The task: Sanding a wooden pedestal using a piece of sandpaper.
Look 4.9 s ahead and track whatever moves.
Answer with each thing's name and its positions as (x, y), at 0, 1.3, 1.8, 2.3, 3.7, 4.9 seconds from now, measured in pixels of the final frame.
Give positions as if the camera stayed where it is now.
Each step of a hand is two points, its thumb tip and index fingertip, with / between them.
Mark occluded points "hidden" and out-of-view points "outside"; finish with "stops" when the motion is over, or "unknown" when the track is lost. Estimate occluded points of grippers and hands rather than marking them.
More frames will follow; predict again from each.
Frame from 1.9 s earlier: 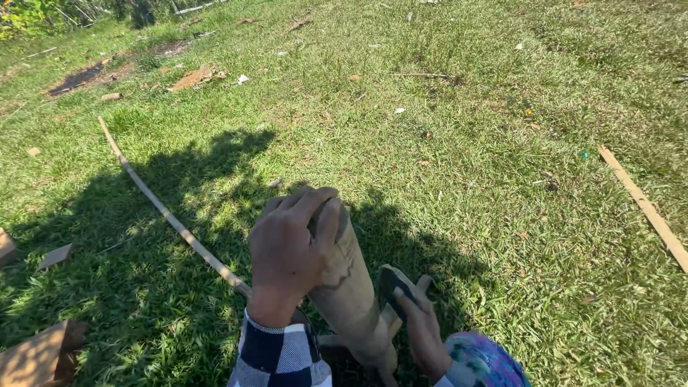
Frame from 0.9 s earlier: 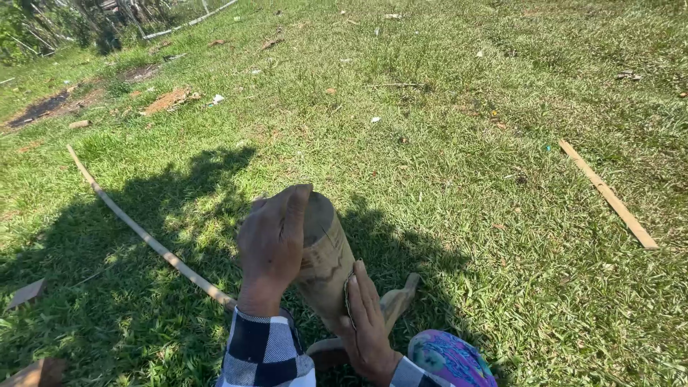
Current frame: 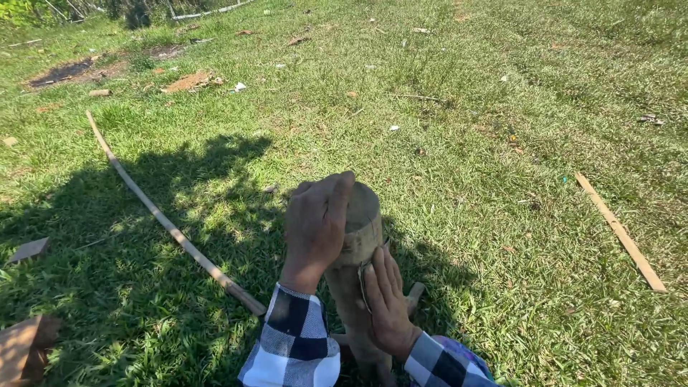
folded dark sandpaper: (367, 282) (371, 276) (369, 261) (364, 276) (413, 249) (397, 254)
wooden pedestal with curved feet: (353, 274) (348, 274) (341, 279) (342, 284) (355, 278) (374, 274)
left hand: (346, 178)/(349, 178) (347, 173)/(350, 181) (348, 173)/(353, 190) (351, 172)/(352, 196) (354, 174)/(358, 177) (360, 178)/(361, 173)
right hand: (361, 292)/(369, 259) (368, 285)/(378, 246) (360, 294)/(359, 267) (362, 290)/(366, 262) (419, 249)/(411, 234) (396, 270)/(398, 226)

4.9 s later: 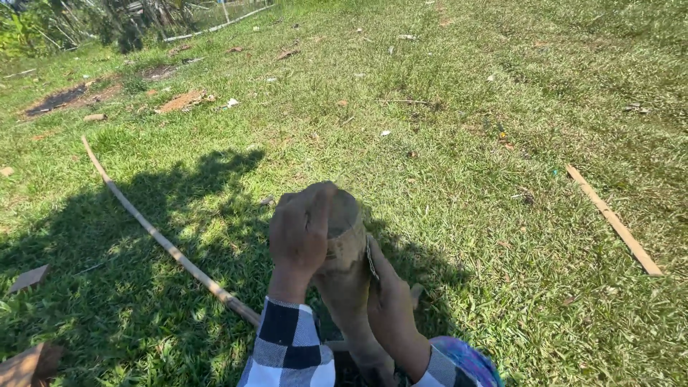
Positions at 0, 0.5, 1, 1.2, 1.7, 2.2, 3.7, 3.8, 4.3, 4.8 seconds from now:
folded dark sandpaper: (372, 260) (367, 278) (362, 295) (356, 252) (366, 281) (370, 273) (314, 266) (332, 260) (330, 242) (333, 235)
wooden pedestal with curved feet: (345, 282) (353, 264) (350, 265) (342, 275) (340, 284) (344, 284) (341, 261) (347, 251) (355, 255) (362, 256)
left hand: (326, 189)/(330, 183) (329, 185)/(339, 185) (328, 183)/(338, 184) (325, 182)/(332, 180) (331, 179)/(339, 174) (331, 180)/(338, 183) (323, 291)/(306, 262) (346, 287)/(335, 258) (352, 266)/(337, 241) (351, 259)/(342, 233)
right hand: (373, 276)/(371, 233) (352, 292)/(371, 249) (359, 306)/(364, 268) (355, 267)/(359, 229) (380, 296)/(363, 262) (386, 285)/(368, 251) (370, 222)/(365, 201) (345, 185)/(335, 174) (347, 169)/(321, 187) (356, 170)/(327, 188)

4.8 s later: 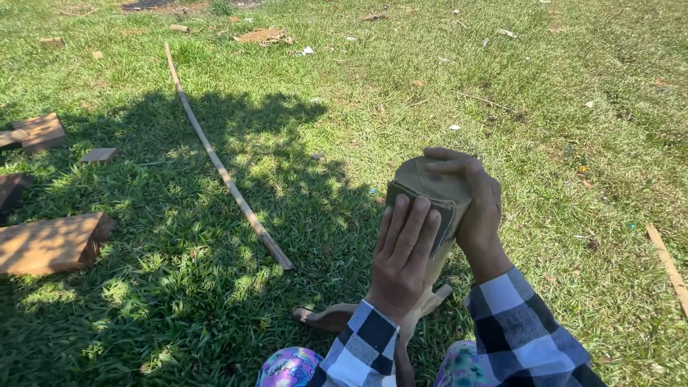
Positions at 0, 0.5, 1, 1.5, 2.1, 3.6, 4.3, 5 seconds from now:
folded dark sandpaper: (420, 217) (410, 246) (409, 235) (414, 226) (376, 272) (380, 372) (387, 375) (387, 384)
wooden pedestal with curved feet: (443, 247) (436, 257) (440, 251) (429, 256) (424, 261) (431, 252) stops
left hand: (429, 246)/(433, 218) (416, 264)/(424, 240) (418, 263)/(423, 237) (408, 248)/(412, 220) (349, 265)/(357, 253) (350, 364)/(358, 363) (380, 386)/(370, 371) (382, 384)/(373, 382)
right hand: (478, 160)/(431, 169) (475, 163)/(430, 172) (477, 163)/(429, 172) (480, 165)/(431, 173) (484, 165)/(434, 175) (410, 373)/(414, 359) (412, 368)/(414, 355) unknown

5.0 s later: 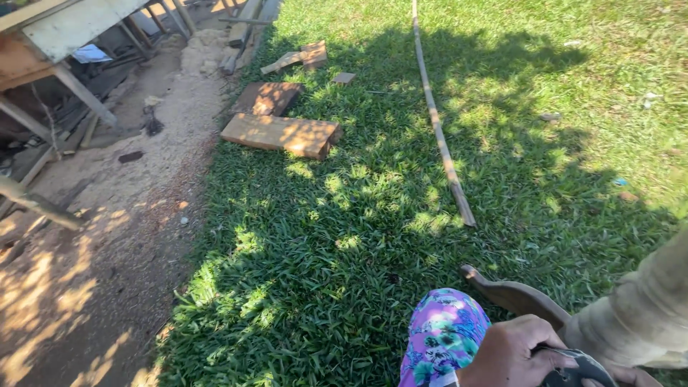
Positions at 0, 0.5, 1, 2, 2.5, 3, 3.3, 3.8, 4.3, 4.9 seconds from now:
folded dark sandpaper: (575, 369) hidden hidden (573, 363) (570, 373) (574, 379) (573, 378) (570, 372) (566, 378) (533, 341)
wooden pedestal with curved feet: (636, 314) (636, 314) (636, 314) (636, 314) (636, 314) (636, 314) (636, 314) (636, 314) (636, 314) outside
left hand: (568, 364)/(556, 356) (563, 360)/(567, 357) (574, 373)/(573, 370) (571, 353)/(584, 353) (575, 363)/(588, 363) (585, 379)/(590, 371) outside/(587, 377) (581, 379)/(575, 375) (568, 377)/(580, 369) (532, 340)/(546, 331)

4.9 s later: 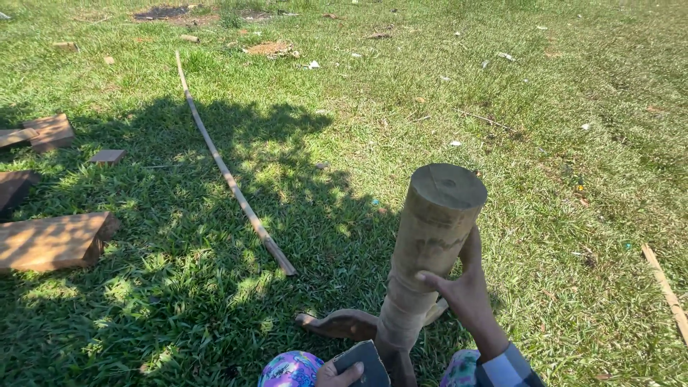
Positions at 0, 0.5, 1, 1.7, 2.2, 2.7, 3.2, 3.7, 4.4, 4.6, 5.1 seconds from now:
folded dark sandpaper: (362, 365) (343, 349) (326, 315) (410, 266) (412, 256) (381, 242) (417, 246) (417, 257) (390, 232) (375, 238) (369, 262)
wooden pedestal with curved feet: (426, 258) (427, 249) (413, 267) (434, 263) (440, 259) (427, 260) (438, 262) (436, 261) (430, 264) (429, 262) (432, 267)
left hand: (361, 365)/(367, 350) (341, 341)/(343, 331) (324, 316)/(322, 304) (413, 275)/(412, 252) (424, 267)/(426, 246) (372, 247)/(370, 231) (419, 256)/(418, 230) (433, 266)/(425, 242) (392, 242)/(392, 219) (362, 235)/(368, 233) (348, 255)/(353, 251)
right hand: (416, 277)/(467, 217) (408, 267)/(451, 216) (447, 257)/(458, 213) (458, 195)/(437, 179) (461, 191)/(437, 178) (467, 192)/(440, 180) (466, 194)/(439, 181) (469, 193)/(443, 181) (472, 193)/(444, 182) (471, 194)/(443, 182) (477, 202)/(460, 183)

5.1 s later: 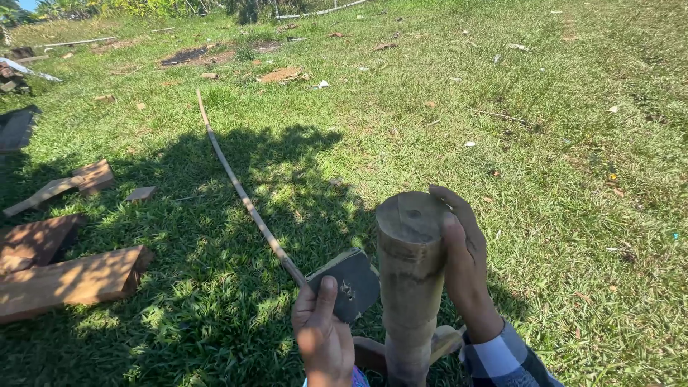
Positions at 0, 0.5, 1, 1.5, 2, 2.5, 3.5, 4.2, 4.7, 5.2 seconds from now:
folded dark sandpaper: (346, 285) (384, 342) (395, 362) (394, 361) (400, 371) (392, 368) (409, 363) (412, 365) (409, 376) (407, 381)
left hand: (323, 279)/(329, 273) (358, 340)/(329, 310) (392, 361)/(373, 352) (377, 349)/(361, 349) (381, 359)/(362, 326) (372, 359)/(363, 356) (377, 368)/(375, 356) (394, 372)/(398, 362) outside/(398, 380) outside/(393, 380)
right hand: (449, 216)/(434, 194) (417, 350)/(409, 343) (426, 371)/(429, 367) (429, 375)/(426, 361) (425, 372)/(422, 359) (415, 376)/(413, 364) (415, 377)/(408, 347) (415, 380)/(409, 353) outside/(406, 360) outside/(404, 363)

